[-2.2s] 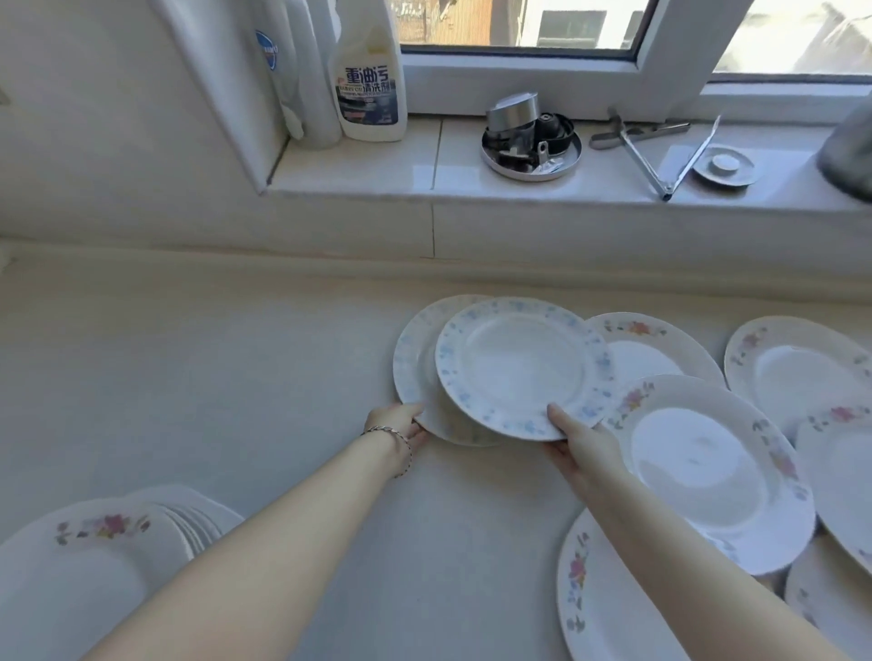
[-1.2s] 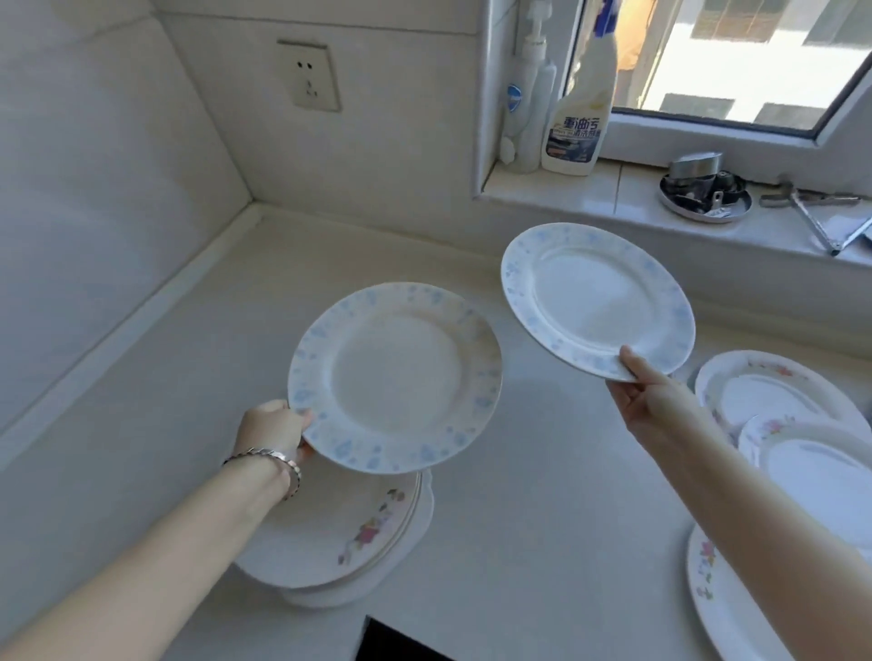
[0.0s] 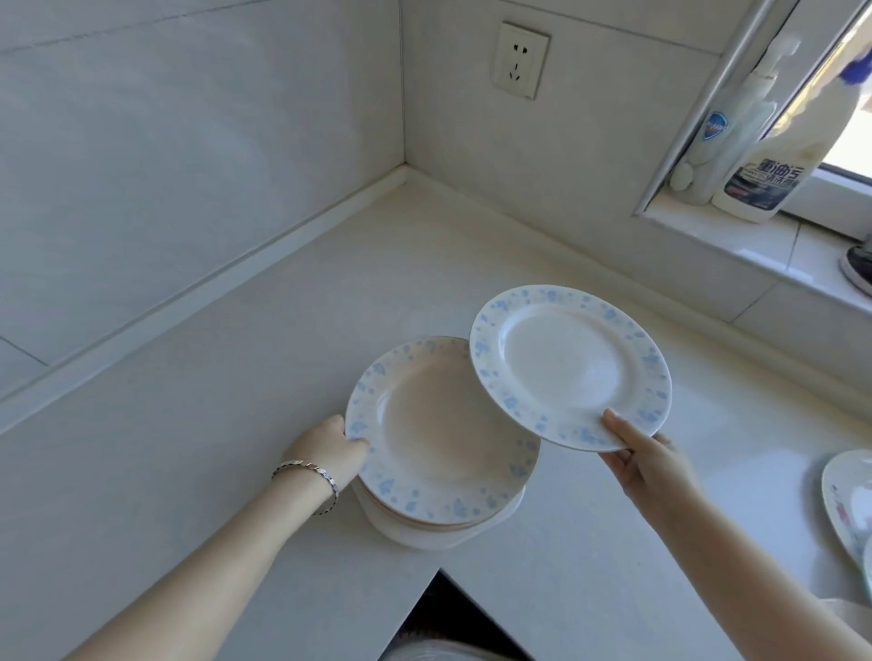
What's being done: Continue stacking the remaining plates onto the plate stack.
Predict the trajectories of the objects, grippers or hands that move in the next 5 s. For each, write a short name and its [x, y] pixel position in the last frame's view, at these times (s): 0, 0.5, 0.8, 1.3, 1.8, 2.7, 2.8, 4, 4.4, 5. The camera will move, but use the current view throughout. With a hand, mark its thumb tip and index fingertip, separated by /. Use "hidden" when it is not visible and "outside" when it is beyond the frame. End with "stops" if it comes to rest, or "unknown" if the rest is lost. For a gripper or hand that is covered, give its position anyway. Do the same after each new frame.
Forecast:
blue-patterned white plate: [571, 368] [492, 422] [465, 428] [448, 427] [442, 429] [481, 408] stops
pink-flowered white plate: [852, 504] [852, 504] [852, 504] [852, 504] [852, 504] [852, 504] [852, 504] [830, 509] [775, 442] [453, 402]
pink-flowered white plate: outside outside outside outside outside outside outside outside outside [699, 437]
left hand: [357, 442]/[348, 448] [360, 395]/[365, 373] [356, 392]/[364, 375] [366, 381]/[382, 385] [350, 385]/[366, 383] [774, 543]/[788, 566] [820, 580]/[847, 605] outside/[857, 524] [797, 407]/[809, 440] [406, 365]/[392, 374]
right hand: [603, 414]/[602, 403] [545, 461]/[532, 456] [511, 456]/[512, 464] [523, 383]/[536, 377] [513, 394]/[512, 377] outside outside outside outside [781, 480]/[751, 472]

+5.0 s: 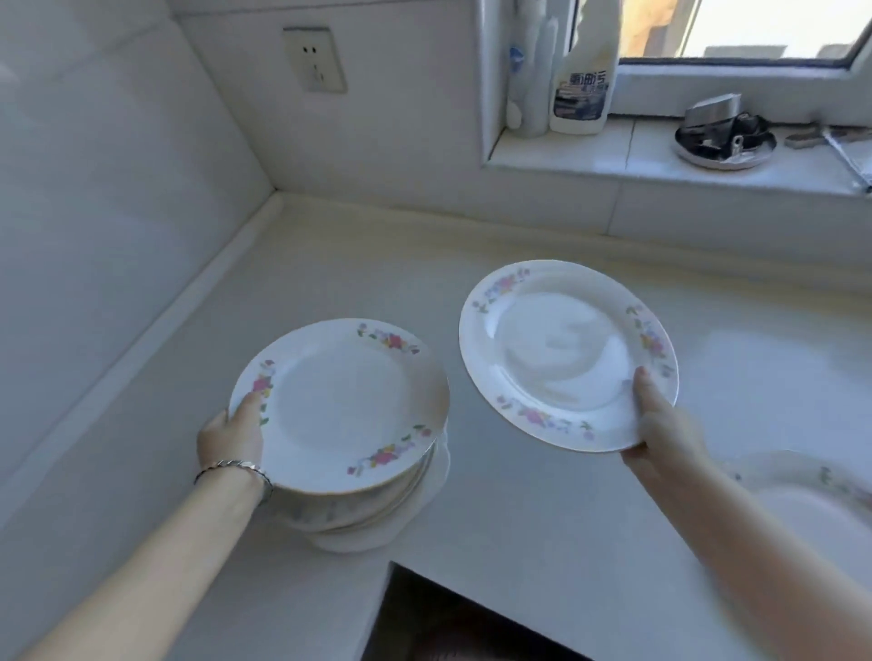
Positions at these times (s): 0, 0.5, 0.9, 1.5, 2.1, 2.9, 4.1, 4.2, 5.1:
pink-flowered white plate: [341, 405] [333, 433] [338, 431] [331, 433] hidden hidden hidden hidden hidden
pink-flowered white plate: [568, 354] [472, 365] [460, 361] [419, 395] [354, 422] [357, 426] [316, 411] stops
left hand: [261, 391]/[262, 402] [244, 413]/[225, 457] [250, 416]/[239, 441] [260, 432]/[243, 411] [236, 425]/[243, 407] [234, 405]/[252, 382] [607, 441]/[610, 447] [673, 469]/[674, 469] [757, 455]/[747, 470]
right hand: [630, 368]/[617, 369] [516, 370]/[515, 378] [502, 361]/[505, 371] [459, 375]/[466, 378] [389, 384]/[406, 377] [421, 376]/[406, 370] [734, 486]/[712, 483] [849, 518]/[822, 511] outside

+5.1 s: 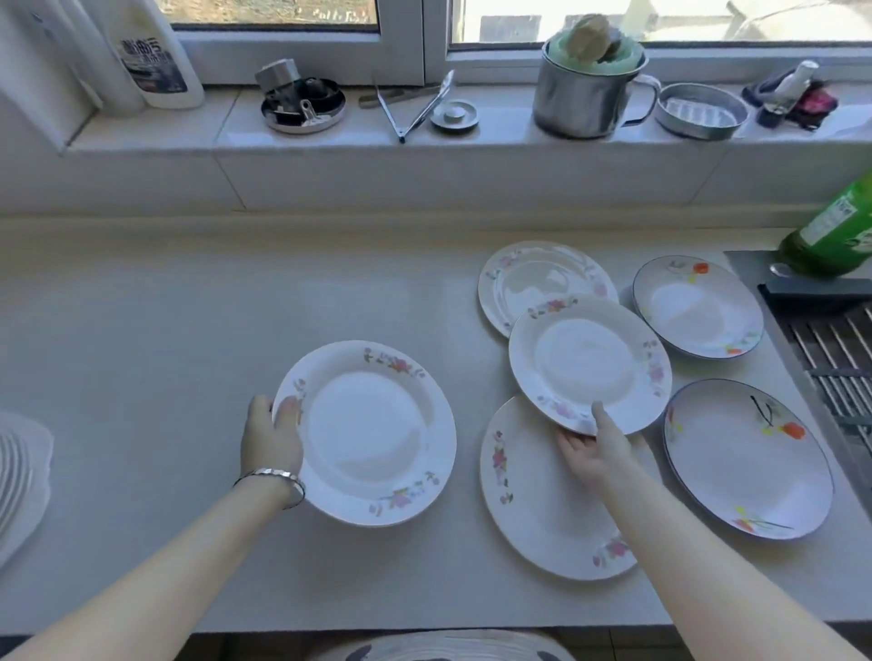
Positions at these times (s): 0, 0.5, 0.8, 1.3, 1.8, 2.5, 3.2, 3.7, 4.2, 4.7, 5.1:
pink-flowered white plate: [364, 432] [277, 415] [3, 415] outside outside outside hidden hidden hidden hidden hidden
pink-flowered white plate: [590, 364] [493, 338] [209, 297] outside outside outside outside outside outside stops
left hand: [290, 395]/[292, 410] [176, 395]/[169, 425] outside outside outside outside outside outside outside/[17, 418] [448, 462]/[448, 455] [500, 432]/[495, 448]
right hand: [585, 400]/[576, 406] [503, 394]/[496, 381] [252, 364]/[239, 354] outside outside outside outside outside [90, 442]/[88, 441] [567, 469]/[553, 459] [623, 442]/[605, 437]

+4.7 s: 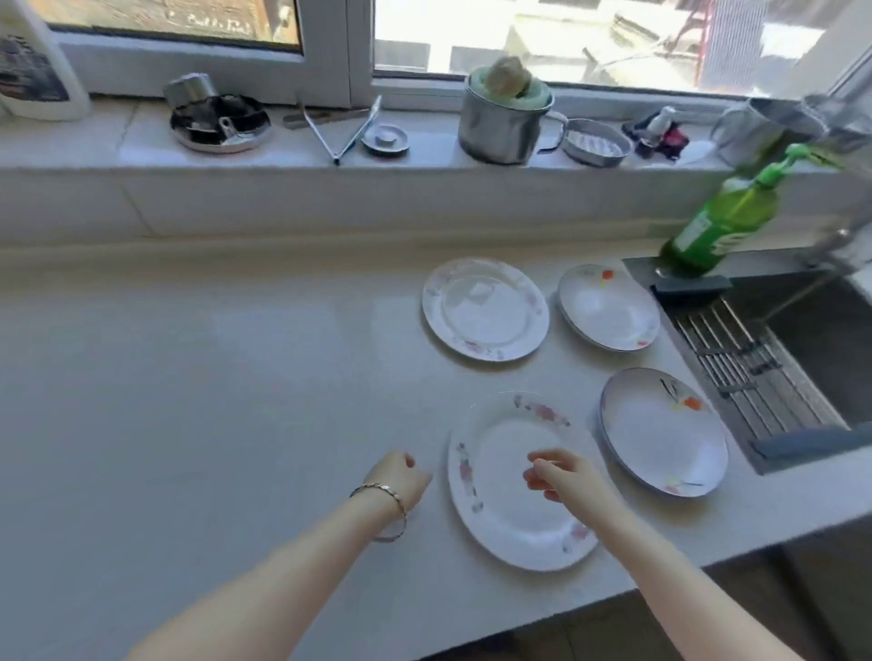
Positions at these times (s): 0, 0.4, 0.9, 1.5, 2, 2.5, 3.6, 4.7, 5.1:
pink-flowered white plate: [526, 480] [530, 481] [449, 390] [392, 388] outside outside outside hidden hidden
pink-flowered white plate: [485, 309] [485, 309] [487, 308] [494, 318] [318, 316] outside outside outside outside
left hand: [422, 480]/[420, 474] [466, 442]/[466, 458] [366, 343]/[389, 357] [289, 364]/[313, 381] outside unknown
right hand: [537, 466]/[522, 459] [576, 434]/[560, 431] [533, 342]/[530, 357] [512, 342]/[512, 337] [344, 363]/[350, 349] outside outside outside outside

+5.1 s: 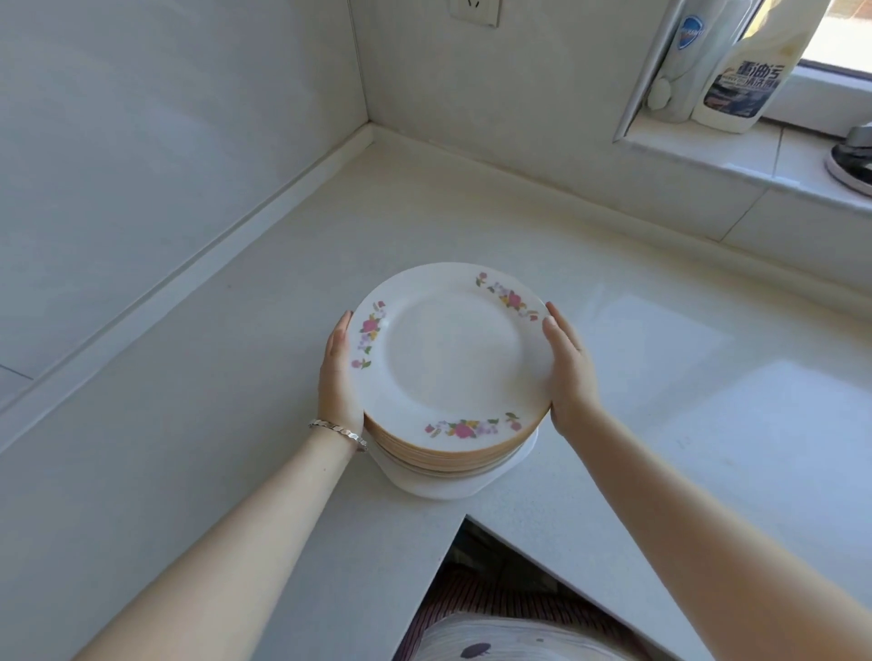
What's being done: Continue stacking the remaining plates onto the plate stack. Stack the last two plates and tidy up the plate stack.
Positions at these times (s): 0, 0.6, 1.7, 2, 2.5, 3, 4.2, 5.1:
pink-flowered white plate: [451, 356] [466, 423] stops
dark-rimmed orange tulip plate: outside outside outside outside outside outside [490, 331] [466, 326]
dark-rimmed orange tulip plate: outside outside outside outside outside outside [673, 260] [529, 262]
left hand: [346, 323]/[359, 312] [358, 314]/[337, 290] outside outside outside outside [389, 366]/[398, 376] [388, 351]/[386, 383]
right hand: [538, 318]/[539, 303] [558, 323]/[542, 315] outside outside outside outside [714, 334]/[703, 321] [602, 292]/[598, 280]

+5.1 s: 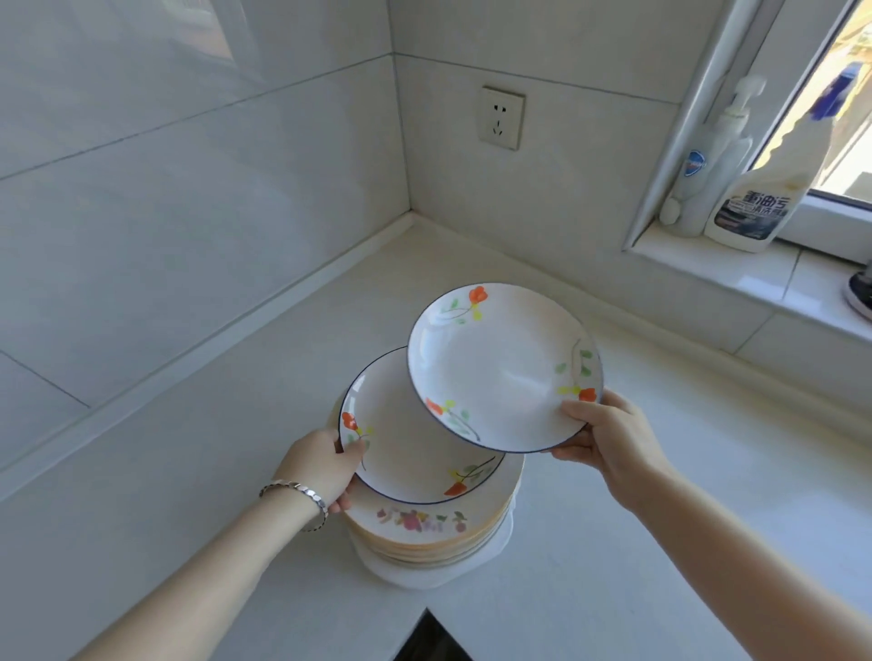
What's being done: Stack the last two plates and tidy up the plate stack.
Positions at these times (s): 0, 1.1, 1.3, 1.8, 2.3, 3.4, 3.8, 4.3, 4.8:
pink-flowered white plate: [425, 512] [425, 512] [425, 512] [431, 516] [433, 528] [422, 328] [415, 276] [418, 280] [419, 273]
dark-rimmed orange tulip plate: [504, 367] [429, 419] [427, 417] [439, 416] [451, 422] [430, 278] [419, 234] [421, 231] [421, 223]
stack of white plates: [429, 523] [429, 523] [429, 523] [433, 519] [434, 522] [423, 341] [415, 293] stops
left hand: [363, 434]/[357, 463] [319, 441]/[337, 454] [307, 443]/[300, 449] [334, 460]/[362, 499] [339, 463]/[367, 500] [356, 300]/[375, 340] [360, 266]/[389, 303] [381, 326]/[380, 321] [380, 317]/[378, 313]
right hand: [559, 408]/[555, 397] [507, 408]/[515, 452] [536, 452]/[525, 472] [506, 453]/[499, 482] [509, 466]/[493, 470] [486, 297]/[476, 325] [466, 245]/[459, 272] [444, 339]/[435, 335] [440, 329]/[435, 325]

